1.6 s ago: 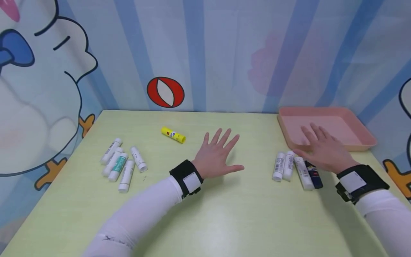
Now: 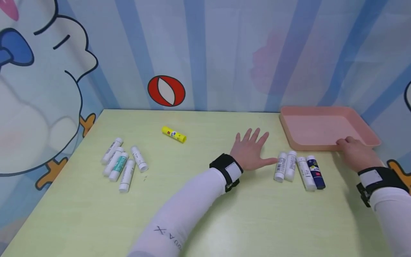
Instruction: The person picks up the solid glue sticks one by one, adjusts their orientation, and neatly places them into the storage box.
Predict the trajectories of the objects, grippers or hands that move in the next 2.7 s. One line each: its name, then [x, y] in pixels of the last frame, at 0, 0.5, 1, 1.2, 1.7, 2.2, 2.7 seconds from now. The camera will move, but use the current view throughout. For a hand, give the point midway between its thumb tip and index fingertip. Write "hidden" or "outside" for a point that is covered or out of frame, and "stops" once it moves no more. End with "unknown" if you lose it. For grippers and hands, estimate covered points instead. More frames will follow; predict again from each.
pink plastic tray: [329, 128] [327, 129] [310, 127] [300, 127] [287, 128] [276, 129] hidden
left hand: [267, 145] [271, 142] [260, 133] [256, 130] [246, 129] [237, 137] unknown
right hand: [328, 146] [325, 145] [307, 146] [302, 148] [292, 148] [282, 148] unknown

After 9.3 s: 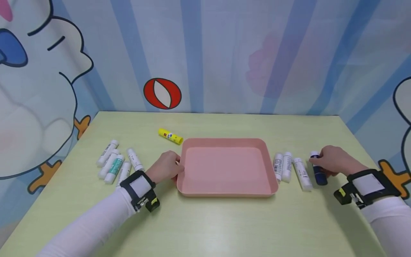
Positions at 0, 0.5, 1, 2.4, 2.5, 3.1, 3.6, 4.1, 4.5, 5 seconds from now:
navy blue glue stick: [310, 164] [309, 157] [271, 150] [234, 156] [233, 157] [229, 169] [226, 170] [231, 160] [225, 160] [206, 162]
left hand: [185, 165] [186, 159] [189, 138] [224, 161] [223, 161] [218, 170] [217, 170] [185, 147] [184, 157] [184, 158]

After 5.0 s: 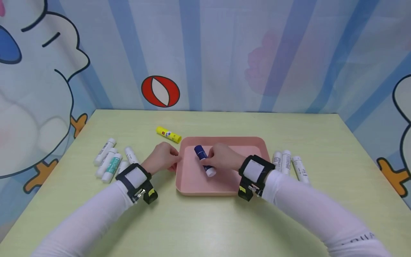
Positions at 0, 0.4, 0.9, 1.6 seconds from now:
navy blue glue stick: [205, 161] [198, 165] [191, 167] [185, 165]
right hand: [205, 163] [198, 164] [191, 163] [190, 165]

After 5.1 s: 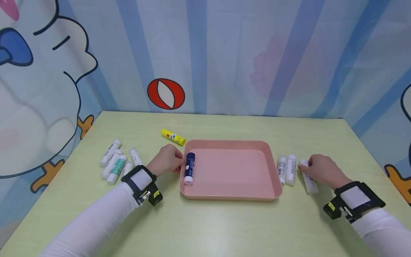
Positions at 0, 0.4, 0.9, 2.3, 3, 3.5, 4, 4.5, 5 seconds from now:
white glue stick: [308, 177] [308, 167] [298, 157] [241, 157] [234, 156] [233, 166] [230, 174] [229, 173] [229, 166]
left hand: [187, 160] [187, 160] [187, 160] [213, 148] [222, 164] [219, 167] [218, 170] [207, 163] [185, 152]
right hand: [296, 167] [296, 155] [286, 144] [243, 147] [239, 150] [231, 161] [227, 176] [225, 173] [226, 166]

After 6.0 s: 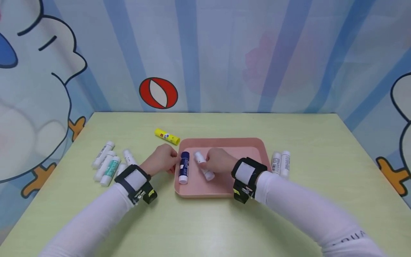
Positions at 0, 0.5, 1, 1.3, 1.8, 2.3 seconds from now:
white glue stick: [204, 166] [200, 166] [196, 167] [194, 168] stops
right hand: [204, 165] [199, 164] [195, 166] [194, 166] [197, 162] [226, 140]

